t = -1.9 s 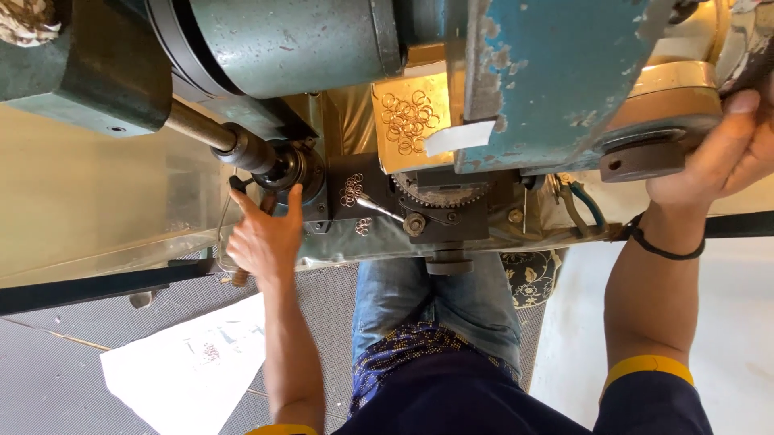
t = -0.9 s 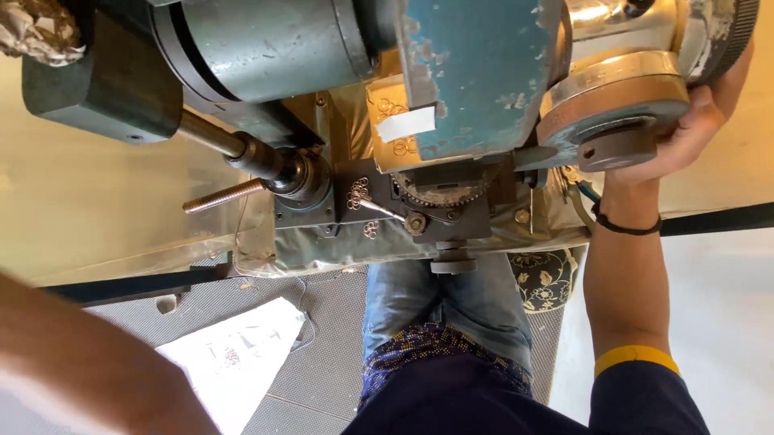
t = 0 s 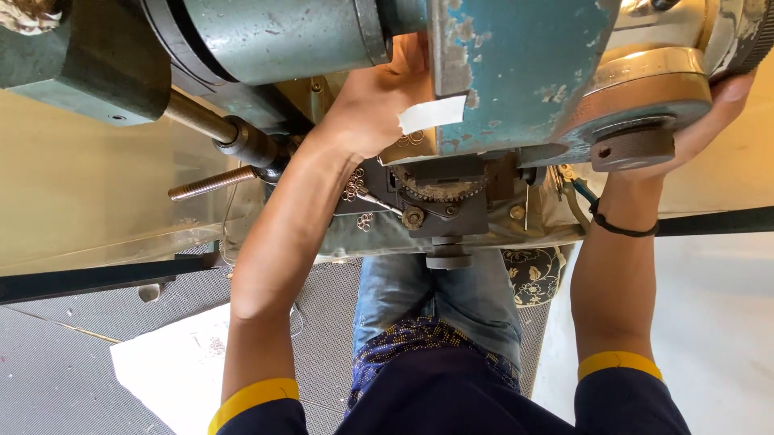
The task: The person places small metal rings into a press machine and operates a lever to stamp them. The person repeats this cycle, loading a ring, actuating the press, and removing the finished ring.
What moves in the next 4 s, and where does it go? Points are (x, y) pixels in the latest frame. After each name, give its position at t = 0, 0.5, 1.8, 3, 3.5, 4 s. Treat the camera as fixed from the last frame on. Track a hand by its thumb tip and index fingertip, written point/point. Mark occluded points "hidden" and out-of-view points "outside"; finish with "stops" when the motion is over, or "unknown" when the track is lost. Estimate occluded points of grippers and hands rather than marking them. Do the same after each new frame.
small metal ring: hidden hidden (445, 194) (349, 185) hidden hidden
left hand: (454, 72)/(448, 93) (409, 144)/(375, 143) (440, 202)/(408, 178) (342, 194)/(350, 184) (390, 118)/(411, 104) (408, 125)/(403, 108)
right hand: (741, 88)/(682, 21) (741, 91)/(706, 19) (727, 98)/(702, 49) unknown

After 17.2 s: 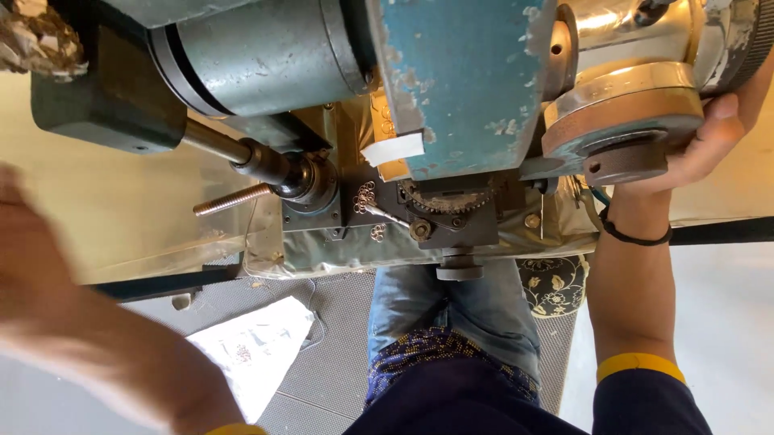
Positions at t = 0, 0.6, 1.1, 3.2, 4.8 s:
left hand: outside (423, 108)/(413, 113) (391, 184)/(368, 177) (424, 150)/(434, 135) (424, 111)/(426, 125)
right hand: (737, 107)/(761, 33) (738, 95)/(734, 31) (741, 97)/(723, 44) unknown

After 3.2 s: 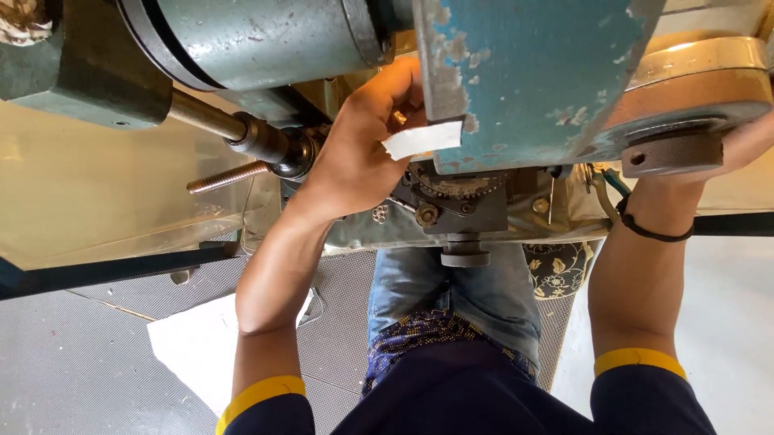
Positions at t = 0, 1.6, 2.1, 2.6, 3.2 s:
left hand: (439, 132)/(453, 117) (439, 88)/(443, 104) (405, 55)/(425, 48) (438, 88)/(443, 77) (461, 80)/(477, 56)

